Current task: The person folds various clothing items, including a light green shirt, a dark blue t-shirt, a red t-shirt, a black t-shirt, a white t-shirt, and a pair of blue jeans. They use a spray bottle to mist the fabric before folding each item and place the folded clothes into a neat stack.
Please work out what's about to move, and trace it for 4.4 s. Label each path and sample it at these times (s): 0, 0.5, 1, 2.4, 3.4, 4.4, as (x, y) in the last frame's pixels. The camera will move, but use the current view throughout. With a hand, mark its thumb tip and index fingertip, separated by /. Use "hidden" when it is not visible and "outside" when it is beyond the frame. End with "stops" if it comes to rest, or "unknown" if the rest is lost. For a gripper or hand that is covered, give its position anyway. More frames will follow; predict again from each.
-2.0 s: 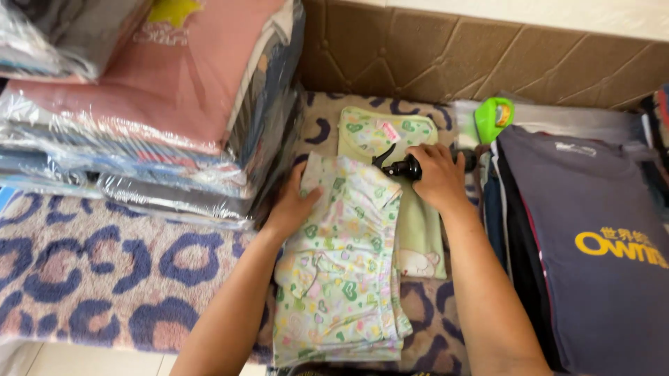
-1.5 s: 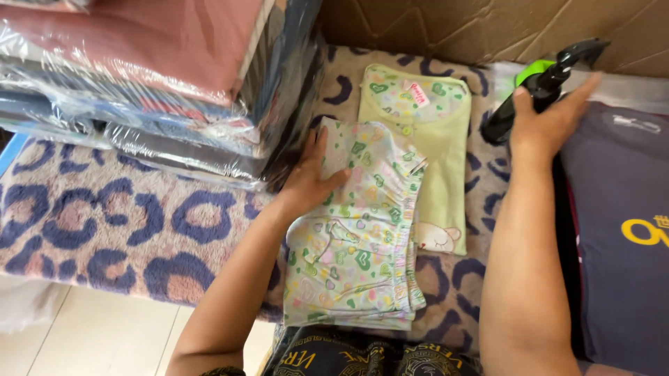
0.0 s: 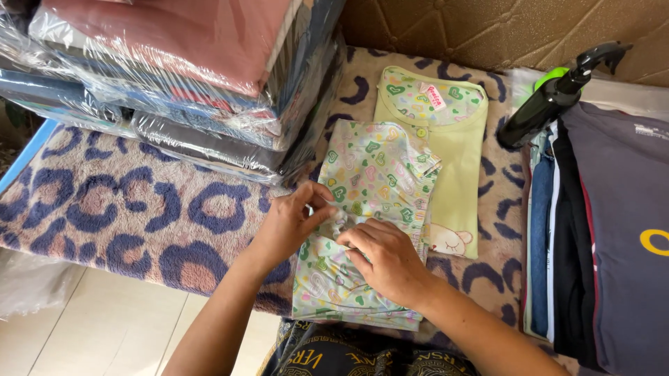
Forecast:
green heart-patterned shorts: (366, 221) (371, 223) (366, 223) (366, 228) (475, 114) (430, 159)
left hand: (334, 213)/(331, 204) (343, 257)/(339, 244) (312, 231)/(315, 218) (326, 242)/(296, 211) (401, 51)/(406, 52) (394, 175)/(369, 135)
right hand: (346, 251)/(345, 246) (347, 248)/(342, 238) (343, 256)/(339, 256) (409, 266)/(427, 255) (577, 118)/(595, 69) (462, 224)/(461, 199)

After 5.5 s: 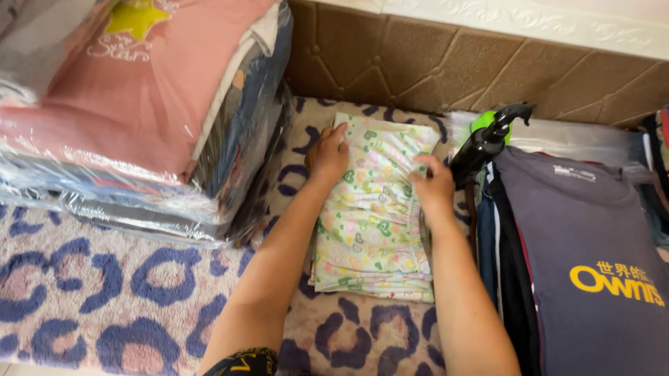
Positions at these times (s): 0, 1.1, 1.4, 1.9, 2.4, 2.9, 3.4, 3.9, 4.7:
black spray bottle: (479, 149) (479, 149) (473, 139) (442, 242) (426, 272) (471, 134) (484, 120) (453, 95) (470, 103)
left hand: (344, 146)/(346, 127) (340, 168)/(318, 144) (339, 171)/(328, 151) (319, 163)/(323, 150) (314, 162)/(319, 149) (316, 162)/(321, 150) (319, 168)/(323, 156) (317, 161)/(321, 152) (514, 175)/(485, 168)
right hand: (414, 175)/(415, 160) (458, 175)/(511, 157) (460, 137)/(527, 105) (443, 205)/(452, 185) (410, 231)/(423, 216) (475, 115)/(519, 94) (492, 100)/(520, 76) (457, 73)/(491, 52) (614, 196)/(626, 193)

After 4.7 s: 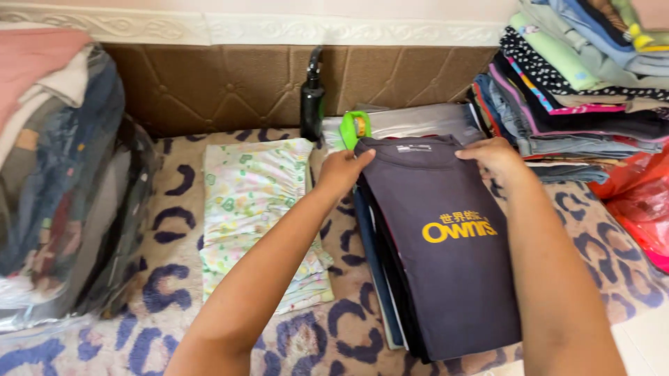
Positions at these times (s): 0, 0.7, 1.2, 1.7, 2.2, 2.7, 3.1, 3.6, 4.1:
dark blue Ownrs t-shirt: (450, 235) (457, 239) (448, 240) (469, 256) (454, 237) (477, 222) (333, 115) (257, 204) (267, 216)
left hand: (375, 158)/(357, 157) (404, 184)/(414, 169) (383, 169)/(362, 154) (485, 235)/(482, 231) (396, 169)/(376, 168) (423, 156)/(417, 130) (235, 56)/(242, 51) (166, 123)/(171, 129) (209, 161)/(195, 153)
right hand: (457, 154)/(469, 150) (457, 157)/(460, 141) (459, 158)/(471, 134) (465, 155)/(471, 134) (466, 160)/(464, 151) (521, 130)/(524, 115) (512, 62)/(507, 49) (319, 93)/(325, 101) (300, 153)/(308, 142)

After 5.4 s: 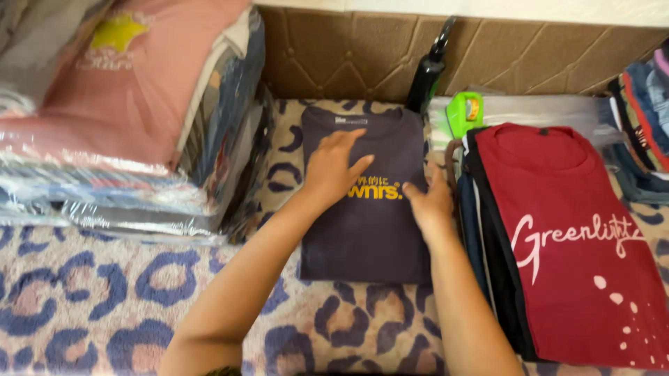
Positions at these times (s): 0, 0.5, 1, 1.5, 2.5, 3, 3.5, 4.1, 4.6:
dark blue Ownrs t-shirt: (366, 198) (370, 201) (379, 183) (373, 195) (352, 186) (363, 201) (366, 184) (366, 182) (360, 186)
left hand: (370, 158)/(363, 131) (415, 118)/(407, 113) (420, 65)/(416, 69) (417, 100)/(408, 96) (313, 115)/(295, 117) (315, 123)/(304, 121) (321, 110)/(311, 109) (321, 108)/(307, 101) (325, 102)/(292, 84)
right hand: (406, 186)/(430, 163) (400, 228)/(426, 195) (422, 214)/(439, 191) (426, 218)/(435, 211) (354, 162)/(360, 133) (400, 135)/(414, 134) (411, 119)/(420, 117) (412, 116)/(417, 102) (402, 108)/(414, 86)

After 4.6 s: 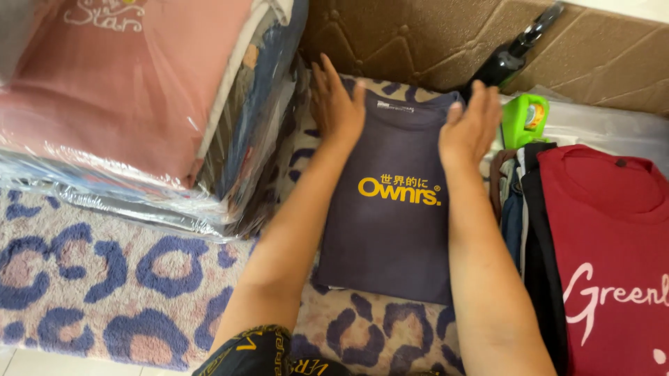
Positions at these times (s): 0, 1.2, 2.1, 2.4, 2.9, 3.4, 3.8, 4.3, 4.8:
black spray bottle: (502, 65) (502, 65) (499, 73) (546, 57) (425, 311) (507, 171) (505, 120) (515, 117) (515, 117)
red Greenlight t-shirt: (617, 282) (617, 282) (617, 282) (617, 282) (617, 282) (617, 282) (617, 282) (617, 282) (629, 305)
left hand: (364, 86)/(328, 57) (328, 268)/(324, 216) (363, 114)/(343, 90) (335, 113)/(336, 99) (313, 116)/(341, 107) (312, 112)/(331, 106) (316, 111)/(331, 105) (353, 125)/(345, 109) (545, 173)/(511, 164)
right hand: (454, 109)/(475, 85) (449, 145)/(471, 134) (501, 52)/(558, 22) (564, 31)/outside (423, 263)/(410, 242) (519, 144)/(547, 112) (510, 97)/(557, 66) (529, 137)/(584, 87) (638, 186)/(657, 175)

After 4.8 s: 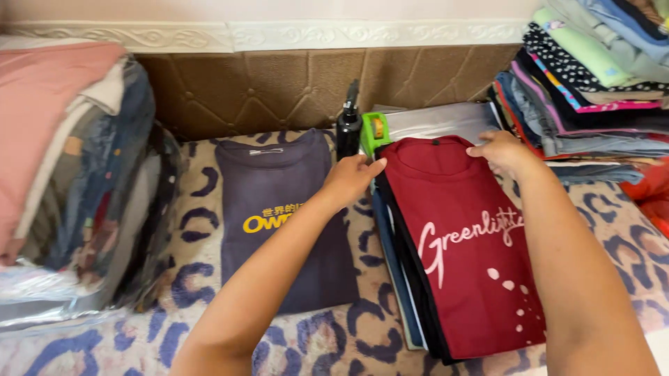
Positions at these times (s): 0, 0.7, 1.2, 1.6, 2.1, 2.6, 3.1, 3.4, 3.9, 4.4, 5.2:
red Greenlight t-shirt: (470, 242) (485, 247) (486, 244) (473, 243) (518, 228) (24, 318) (238, 230) (240, 216) (250, 233) (247, 240) (253, 236)
left hand: (384, 164)/(369, 165) (428, 166)/(441, 174) (456, 201)/(452, 199) (433, 159)/(422, 150) (493, 56)/outside (103, 20)/(90, 27) (215, 151)/(206, 145) (228, 171)/(226, 148) (235, 197)/(225, 179) (231, 232)/(231, 210) (245, 193)/(236, 167)
right hand: (467, 152)/(480, 141) (478, 161)/(487, 136) (494, 165)/(496, 141) (489, 152)/(488, 139) unknown

